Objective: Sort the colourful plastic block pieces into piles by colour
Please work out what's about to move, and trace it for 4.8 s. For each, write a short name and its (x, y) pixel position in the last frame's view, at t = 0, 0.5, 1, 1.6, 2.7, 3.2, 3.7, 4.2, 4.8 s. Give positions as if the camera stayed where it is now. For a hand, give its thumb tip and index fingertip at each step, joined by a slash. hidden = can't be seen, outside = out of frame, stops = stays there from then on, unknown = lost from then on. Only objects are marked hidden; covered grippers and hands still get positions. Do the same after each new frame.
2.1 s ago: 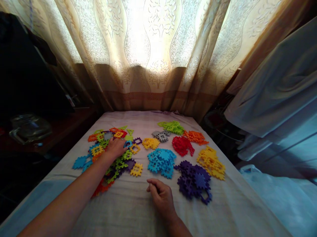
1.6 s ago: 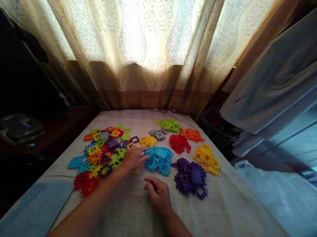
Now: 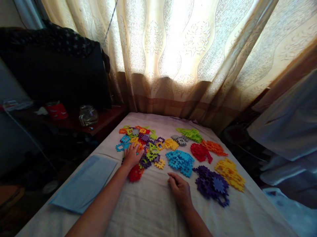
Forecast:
blue square block piece: (133, 149) (133, 149) (134, 150) (141, 149) (174, 160) hidden hidden hidden hidden
left hand: (141, 150)/(138, 145) (128, 157)/(132, 153) (130, 159)/(133, 156) stops
right hand: (170, 177)/(167, 175) (160, 176)/(156, 174) (137, 157)/(137, 155) (144, 150)/(143, 152) (174, 162)/(172, 162) (160, 149)/(158, 145) (148, 150)/(147, 149) (160, 147)/(156, 143) (159, 148)/(159, 149)

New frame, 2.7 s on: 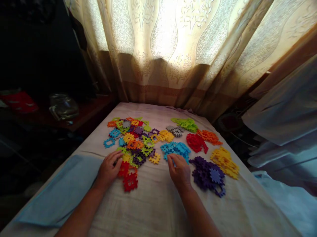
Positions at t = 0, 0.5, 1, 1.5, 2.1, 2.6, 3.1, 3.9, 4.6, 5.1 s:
blue toothed block piece: hidden hidden hidden (150, 138) (151, 138) (144, 148) (138, 155) (167, 152) (182, 159) hidden
left hand: (121, 158)/(124, 155) (122, 157)/(125, 153) (122, 156)/(124, 152) (121, 156)/(124, 152) (122, 156)/(124, 153) (124, 158)/(124, 147) (129, 162)/(131, 153) (129, 161)/(132, 155) (128, 160)/(131, 156) (115, 153)/(118, 147)
right hand: (170, 156)/(167, 156) (155, 142)/(152, 138) (141, 144)/(140, 144) (155, 140)/(150, 136) (153, 141)/(153, 142) (148, 147)/(146, 149) (143, 151)/(142, 154) (167, 145)/(166, 147) (183, 149)/(183, 149) (141, 147)/(138, 145)

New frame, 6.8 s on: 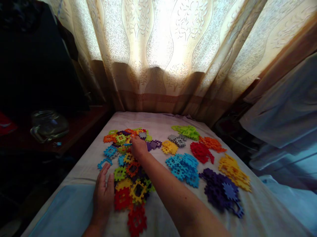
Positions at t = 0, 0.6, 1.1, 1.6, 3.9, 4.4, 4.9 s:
blue block with gear centre: (128, 144) (178, 162) (176, 165) (176, 165) hidden hidden hidden
small light blue gear: (122, 160) (122, 160) (122, 160) (122, 160) (188, 165) hidden hidden
blue hollow square frame: (105, 164) (105, 164) (105, 164) (105, 164) (105, 164) (106, 163) (136, 168)
left hand: (111, 174)/(109, 165) (112, 175)/(110, 165) (111, 175)/(110, 165) (108, 175)/(109, 165) (112, 174)/(109, 164) (107, 167)/(102, 161) (138, 175)/(136, 163)
right hand: (131, 146)/(131, 143) (184, 165)/(178, 162) (185, 171)/(177, 169) (133, 169)/(127, 163) (193, 169)/(188, 166) (190, 188)/(185, 184) (187, 187)/(184, 177)

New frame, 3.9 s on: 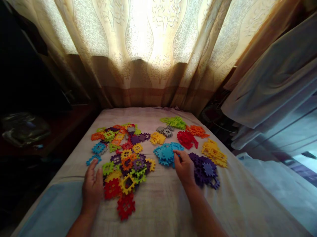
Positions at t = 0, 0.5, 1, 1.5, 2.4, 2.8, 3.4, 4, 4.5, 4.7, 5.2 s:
blue hollow square frame: (94, 160) (95, 161) (124, 161) (166, 168) (173, 167) stops
blue patterned square block: (99, 148) (99, 148) (99, 148) (99, 148) (99, 148) (101, 149) (105, 150) (114, 141) (169, 148) (169, 148) hidden
left hand: (99, 169)/(97, 161) (95, 164)/(90, 159) (125, 167)/(124, 157) (164, 174)/(165, 168) (150, 159)/(153, 153) (107, 150)/(109, 145) (106, 155)/(107, 146) (113, 143)/(114, 141) (168, 148)/(169, 146) (168, 148)/(169, 145) (149, 166)/(149, 158)
right hand: (175, 155)/(172, 153) (173, 171)/(169, 169) (170, 171)/(168, 163) (170, 172)/(168, 167) (178, 166)/(175, 160) (176, 169)/(173, 164) (175, 170)/(171, 166) (178, 168)/(174, 163) (186, 164)/(183, 159) (185, 164)/(182, 159) (181, 166)/(177, 163)

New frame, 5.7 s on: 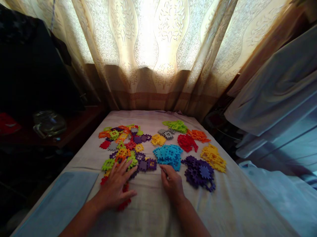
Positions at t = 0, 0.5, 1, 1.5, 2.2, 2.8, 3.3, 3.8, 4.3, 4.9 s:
purple square block piece: (152, 165) (152, 164) (175, 168) (204, 167) hidden hidden hidden hidden hidden hidden
solid purple gear: (143, 166) (143, 166) (143, 166) (143, 166) (143, 166) (141, 170) (195, 161) (201, 164) hidden hidden
left hand: (133, 189)/(135, 167) (131, 181)/(134, 169) (131, 179)/(133, 170) (132, 179)/(133, 170) (131, 178)/(134, 171) (121, 172)/(124, 165) (121, 171)/(123, 164) (120, 171)/(123, 163) (126, 174)/(128, 167) (122, 172)/(123, 165)
right hand: (163, 171)/(158, 166) (153, 170)/(150, 167) (181, 172)/(177, 168) (211, 174)/(207, 170) (174, 177)/(170, 175) (142, 180)/(141, 175) (202, 167)/(200, 161) (210, 166)/(208, 164) (160, 174)/(156, 171) (143, 176)/(141, 176)

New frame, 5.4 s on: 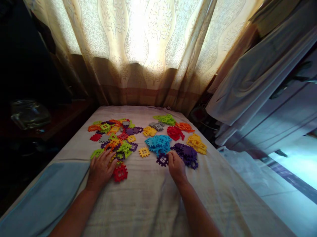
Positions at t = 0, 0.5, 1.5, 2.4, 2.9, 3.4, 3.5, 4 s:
purple cross-centre square block: (163, 159) (190, 155) hidden hidden hidden hidden hidden hidden
purple open square block: hidden hidden (129, 158) (167, 154) (192, 154) hidden hidden hidden
left hand: (116, 160)/(115, 153) (116, 160)/(116, 152) (118, 162)/(123, 157) (121, 163)/(124, 158) (121, 163)/(123, 159) (121, 163)/(123, 157) (121, 162)/(123, 157) (115, 147)/(117, 144)
right hand: (170, 153)/(166, 155) (197, 150)/(193, 150) (137, 164)/(131, 161) (172, 155)/(171, 151) (197, 150)/(195, 150) (201, 152)/(198, 151) (201, 152)/(198, 151) (171, 159)/(168, 155)

